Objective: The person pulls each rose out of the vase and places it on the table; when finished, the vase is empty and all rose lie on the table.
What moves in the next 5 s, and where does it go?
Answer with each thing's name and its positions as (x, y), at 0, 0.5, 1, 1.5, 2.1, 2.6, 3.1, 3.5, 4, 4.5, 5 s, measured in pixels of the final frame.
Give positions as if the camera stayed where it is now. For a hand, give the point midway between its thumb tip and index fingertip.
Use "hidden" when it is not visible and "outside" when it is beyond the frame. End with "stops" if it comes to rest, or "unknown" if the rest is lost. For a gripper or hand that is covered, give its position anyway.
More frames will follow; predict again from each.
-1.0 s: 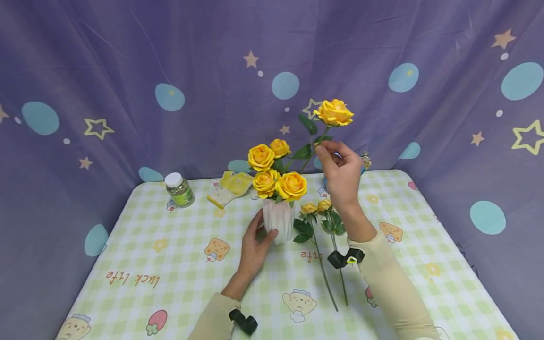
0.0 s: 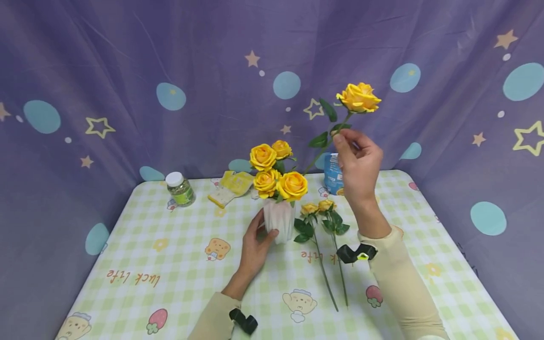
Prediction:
yellow rose with dark leaves: (359, 100) (386, 88) (403, 85) (390, 110) (374, 138) (373, 151) (358, 170) (353, 183) (351, 195) (348, 205) (348, 205)
right hand: (329, 134) (349, 126) (363, 125) (361, 144) (359, 167) (359, 178) (354, 195) (351, 207) (350, 218) (348, 225) (348, 227)

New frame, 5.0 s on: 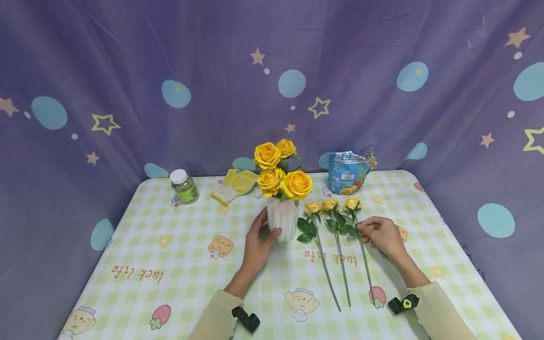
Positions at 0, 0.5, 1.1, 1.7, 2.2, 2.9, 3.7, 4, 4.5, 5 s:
yellow rose with light leaves: (297, 185) (297, 185) (297, 185) (297, 185) (297, 185) (297, 185) (297, 185) (296, 185) (298, 183) (304, 176)
right hand: (352, 227) (356, 220) (355, 212) (342, 212) (318, 215) (295, 209) (287, 202) (286, 201) (288, 199) (291, 192)

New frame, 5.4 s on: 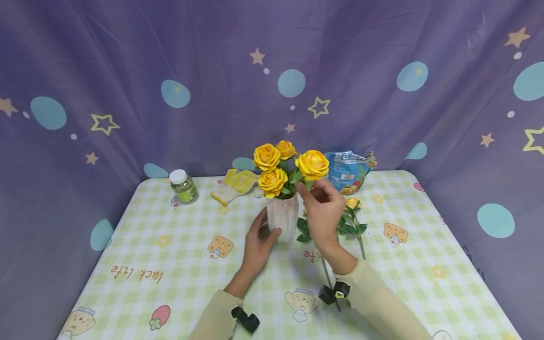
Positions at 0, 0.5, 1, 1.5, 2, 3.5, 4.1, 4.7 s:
yellow rose with light leaves: (312, 165) (322, 152) (338, 139) (360, 124) (385, 109) (417, 116) (390, 159) (385, 183)
right hand: (296, 186) (302, 176) (312, 166) (325, 154) (344, 143) (387, 151) (377, 184) (378, 205)

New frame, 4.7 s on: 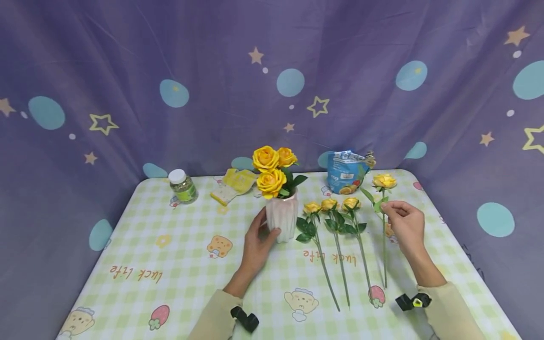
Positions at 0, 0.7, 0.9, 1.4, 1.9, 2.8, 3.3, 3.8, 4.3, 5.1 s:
yellow rose with light leaves: (384, 182) (370, 200) (369, 202) stops
right hand: (378, 205) (367, 219) (367, 220) (362, 224) (362, 224) (372, 220) (365, 211) (352, 209) (331, 213) (293, 210)

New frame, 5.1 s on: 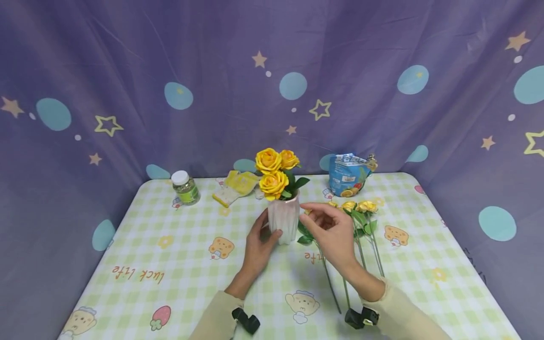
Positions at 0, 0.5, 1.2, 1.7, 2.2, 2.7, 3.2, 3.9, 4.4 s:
yellow rose: (274, 185) (274, 185) (274, 185) (273, 186) (276, 187) (279, 182) (278, 185) (280, 188) (286, 183)
right hand: (295, 211) (281, 202) (274, 195) (273, 195) (275, 194) (277, 189) stops

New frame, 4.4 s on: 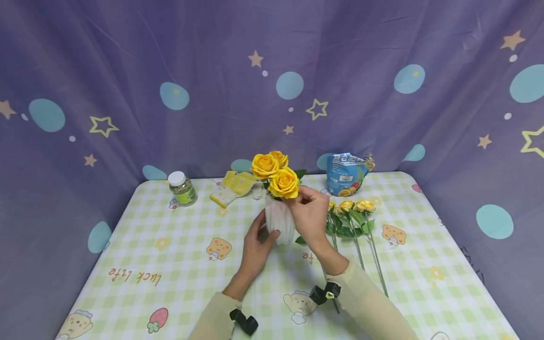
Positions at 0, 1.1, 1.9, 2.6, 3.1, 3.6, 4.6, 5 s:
yellow rose: (284, 183) (291, 173) (292, 175) stops
right hand: (276, 191) (285, 193) (289, 195) (287, 191) (291, 196) (298, 186) (288, 203) (287, 201)

